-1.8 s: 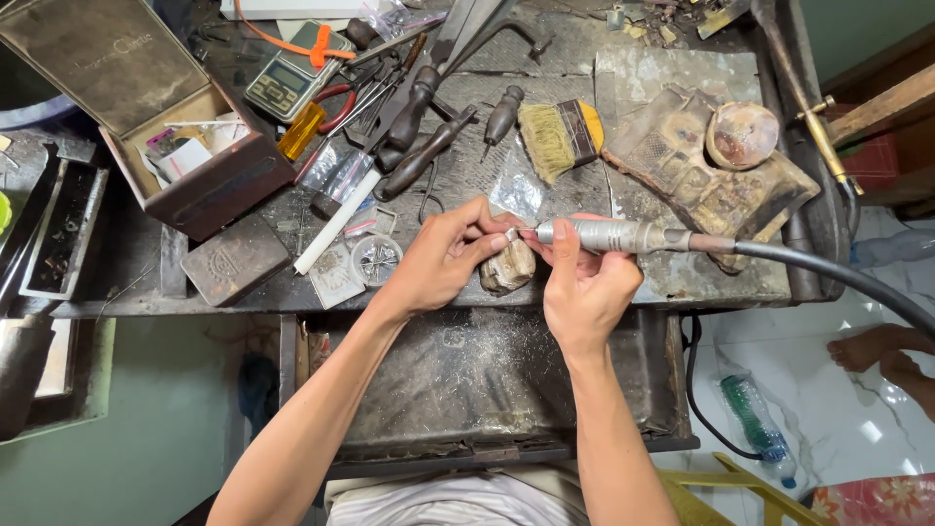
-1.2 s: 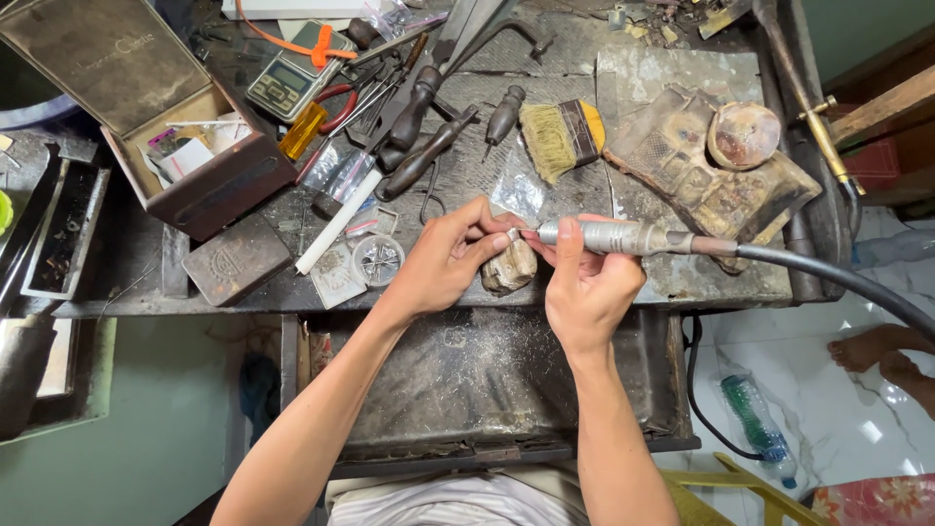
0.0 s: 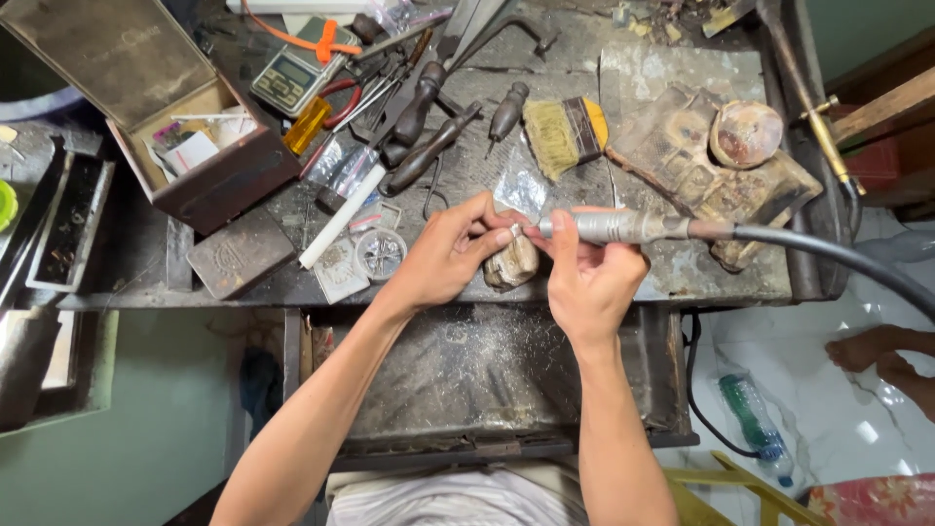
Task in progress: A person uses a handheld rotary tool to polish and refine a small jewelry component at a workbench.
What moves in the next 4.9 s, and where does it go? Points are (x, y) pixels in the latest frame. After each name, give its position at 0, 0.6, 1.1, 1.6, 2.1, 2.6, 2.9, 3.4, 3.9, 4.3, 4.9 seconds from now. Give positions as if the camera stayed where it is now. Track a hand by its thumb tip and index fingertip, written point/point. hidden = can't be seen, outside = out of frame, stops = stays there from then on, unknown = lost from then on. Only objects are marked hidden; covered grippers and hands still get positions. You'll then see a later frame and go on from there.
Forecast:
silver rotary tool handpiece: (612, 226) (612, 230) (613, 228) (626, 234) (635, 242) (644, 233) (621, 241) (585, 257) (635, 246) (628, 239) (628, 239)
small silver ring: (516, 229) (515, 233) (516, 232) (515, 232) (476, 240) (475, 242) (475, 242) (475, 242) (475, 242) (506, 235) (519, 235)
white wax stick: (343, 216) (343, 216) (343, 216) (343, 216) (343, 216) (351, 210) (378, 228) (464, 250) (353, 226) stops
left hand: (513, 236)/(504, 238) (512, 236)/(503, 237) (514, 236)/(505, 235) (510, 240)/(505, 234) (482, 253)/(484, 225) (346, 240)/(320, 234) (388, 254)/(369, 264) (461, 279)/(447, 284) (429, 244)/(437, 227) (500, 246)/(510, 218) (509, 237)/(517, 230)
right hand: (562, 219)/(565, 221) (560, 219)/(568, 223) (557, 221)/(563, 223) (573, 220)/(572, 222) (584, 224)/(588, 220) (613, 221)/(609, 210) (583, 234)/(582, 219) (531, 254)/(533, 242) (602, 232)/(602, 222) (593, 226)/(591, 217) (587, 229)/(582, 220)

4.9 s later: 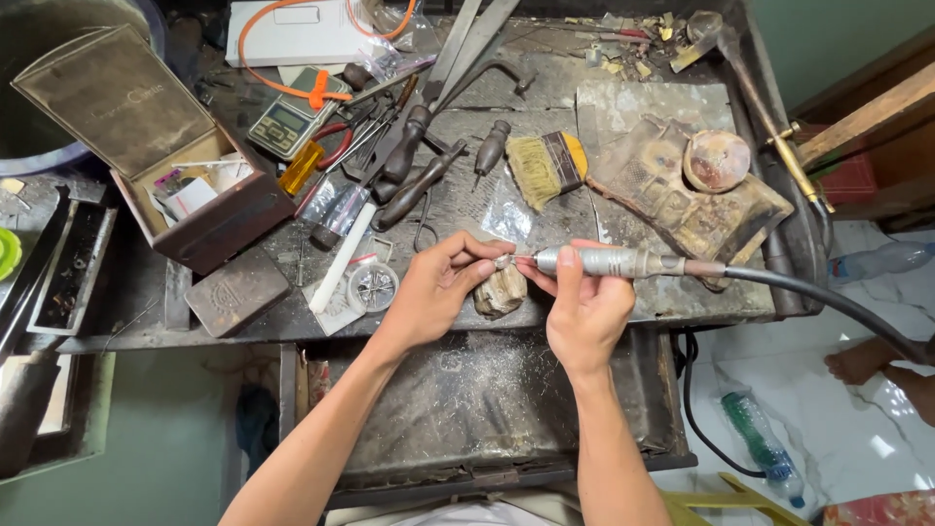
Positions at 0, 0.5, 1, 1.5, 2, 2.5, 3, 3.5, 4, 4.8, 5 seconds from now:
left hand: (494, 264)/(501, 256) (498, 265)/(495, 260) (500, 264)/(493, 265) (499, 264)/(491, 265) stops
right hand: (569, 253)/(565, 244) (564, 253)/(560, 246) (563, 251)/(561, 244) (563, 250)/(561, 245) (558, 249)/(556, 245) (557, 249)/(555, 245) (549, 249)/(556, 247) (558, 250)/(555, 248) (543, 252)/(554, 250) (557, 248)/(555, 247) (553, 246)/(555, 246)

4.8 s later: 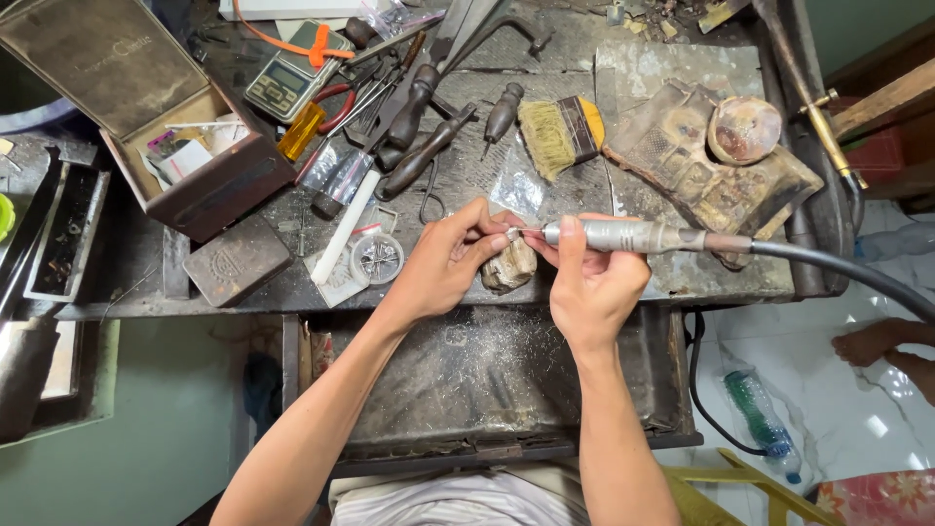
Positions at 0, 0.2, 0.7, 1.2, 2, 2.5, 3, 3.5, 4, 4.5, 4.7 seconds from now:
silver rotary tool handpiece: (621, 235) (618, 234) (612, 233) (612, 232) (601, 235) (606, 236) stops
right hand: (570, 221)/(568, 220) (566, 219)/(568, 219) (552, 226)/(567, 223) (552, 227)/(563, 224) (541, 222)/(557, 223) (548, 224)/(559, 222) (560, 222)/(563, 222) (550, 226)/(560, 223) (556, 225)/(564, 224) (554, 224)/(563, 226) (546, 224)/(556, 226)

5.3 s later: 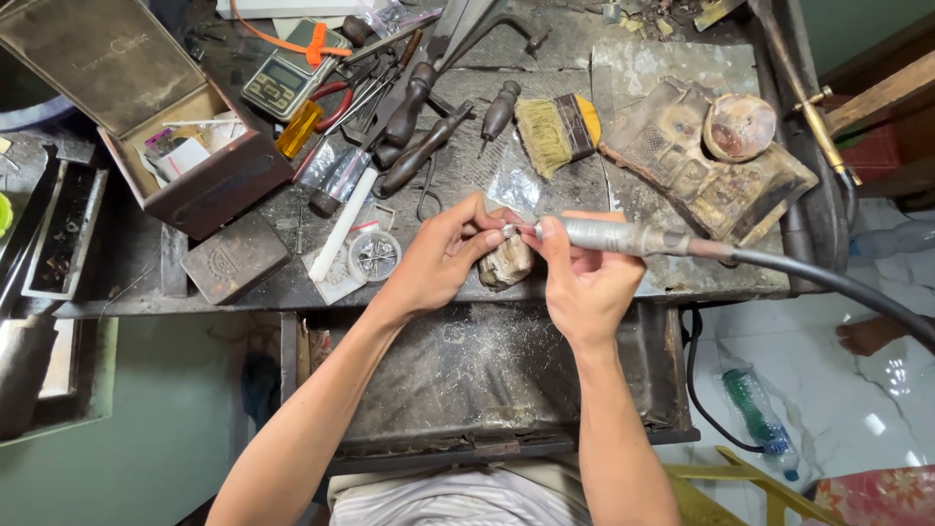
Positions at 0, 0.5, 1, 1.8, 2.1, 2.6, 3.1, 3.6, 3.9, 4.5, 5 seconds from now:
silver rotary tool handpiece: (611, 237) (617, 239) (606, 237) (657, 238) (671, 227) (665, 215) (638, 211) (613, 210) (604, 237) stops
small silver ring: (508, 231) (507, 231) (510, 230) (503, 231) (498, 229) (496, 226) (492, 227) (490, 228) (490, 228) (494, 228) (486, 232)
left hand: (503, 233)/(494, 235) (498, 234)/(497, 236) (502, 233)/(496, 236) (494, 239)/(494, 226) (498, 245)/(490, 218) (498, 243)/(488, 215) (496, 245)/(483, 215) (493, 247)/(480, 219) (492, 246)/(479, 216) (492, 241)/(485, 216) (469, 222)/(481, 217)
right hand: (548, 221)/(557, 220) (552, 222)/(563, 221) (541, 223)/(552, 221) (612, 212)/(620, 203) (636, 206)/(633, 201) (594, 207)/(632, 183) (614, 214)/(598, 205) (635, 224)/(612, 221) (578, 266)/(615, 209) (579, 151)/(594, 123) (532, 150)/(573, 69)

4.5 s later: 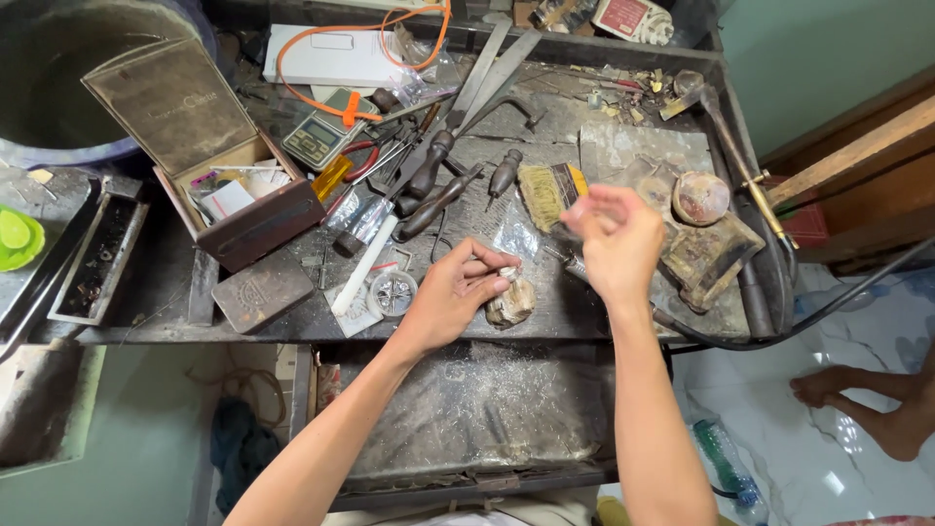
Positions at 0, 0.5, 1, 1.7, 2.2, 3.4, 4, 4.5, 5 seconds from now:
small silver ring: (507, 273) (505, 276) (492, 309) (475, 351) hidden (488, 333) (482, 324) (472, 325) (451, 306)
yellow-handled brush: (552, 193) (546, 186) (548, 352) (533, 345) (535, 335) (554, 334) (540, 329) (530, 337) (504, 411)
left hand: (506, 284)/(499, 263) (490, 267)/(500, 263) (482, 378)/(489, 327) (474, 362)/(480, 348) (471, 324)/(475, 320) (491, 339)/(484, 318) (483, 329)/(486, 333) (483, 341)/(472, 332) (439, 299)/(454, 307)
right hand: (577, 212)/(589, 190) (535, 209)/(571, 147) (575, 361)/(573, 352) (552, 360)/(558, 337) (544, 344)/(565, 318) (570, 347)/(591, 319) (555, 343)/(570, 312) (540, 352)/(559, 320) (504, 414)/(504, 394)

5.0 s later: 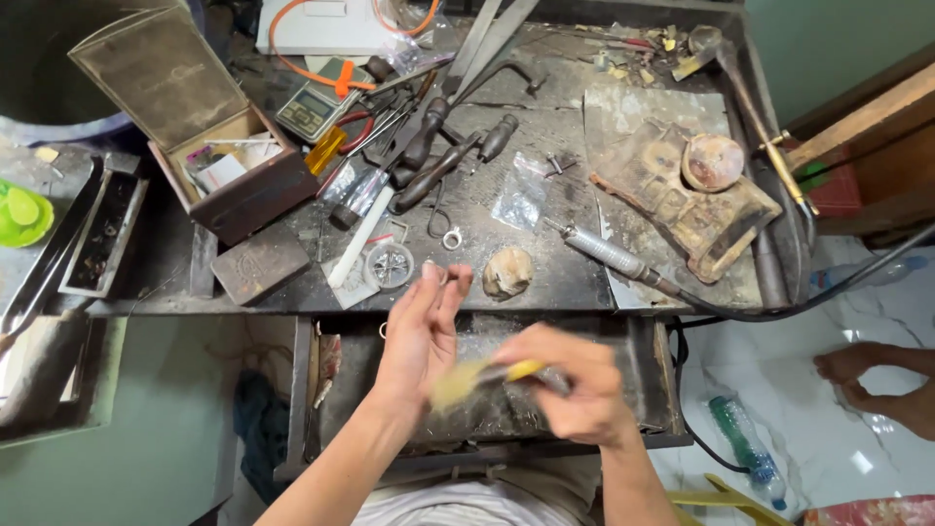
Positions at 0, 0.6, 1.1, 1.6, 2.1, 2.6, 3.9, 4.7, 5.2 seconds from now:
silver rotary tool handpiece: (608, 253) (608, 253) (608, 253) (595, 243) (639, 279) (640, 313) (570, 298) (581, 295) (568, 301)
small silver ring: (441, 275) (466, 287) (489, 299) (500, 251) (506, 243) hidden (457, 270) stops
white wax stick: (361, 237) (361, 237) (361, 237) (361, 237) (361, 237) (361, 237) (473, 270) (441, 257) (420, 251)
yellow-handled brush: (489, 377) (526, 313) (605, 161) (597, 183) stops
left hand: (431, 268)/(447, 277) (492, 316)/(493, 315) (492, 311)/(463, 288) (501, 260)/(502, 244) (498, 250)/(510, 234) (500, 245)/(510, 236) (463, 310)/(456, 302) (439, 294)/(427, 288) (424, 293)/(408, 282)
right hand: (493, 381)/(490, 360) (539, 322)/(552, 287) (602, 203)/(663, 162) (569, 255)/(592, 237) (628, 257)/(625, 251) (625, 298)/(664, 312) (553, 293)/(574, 284) (552, 291)/(582, 284) (528, 297)/(560, 291)

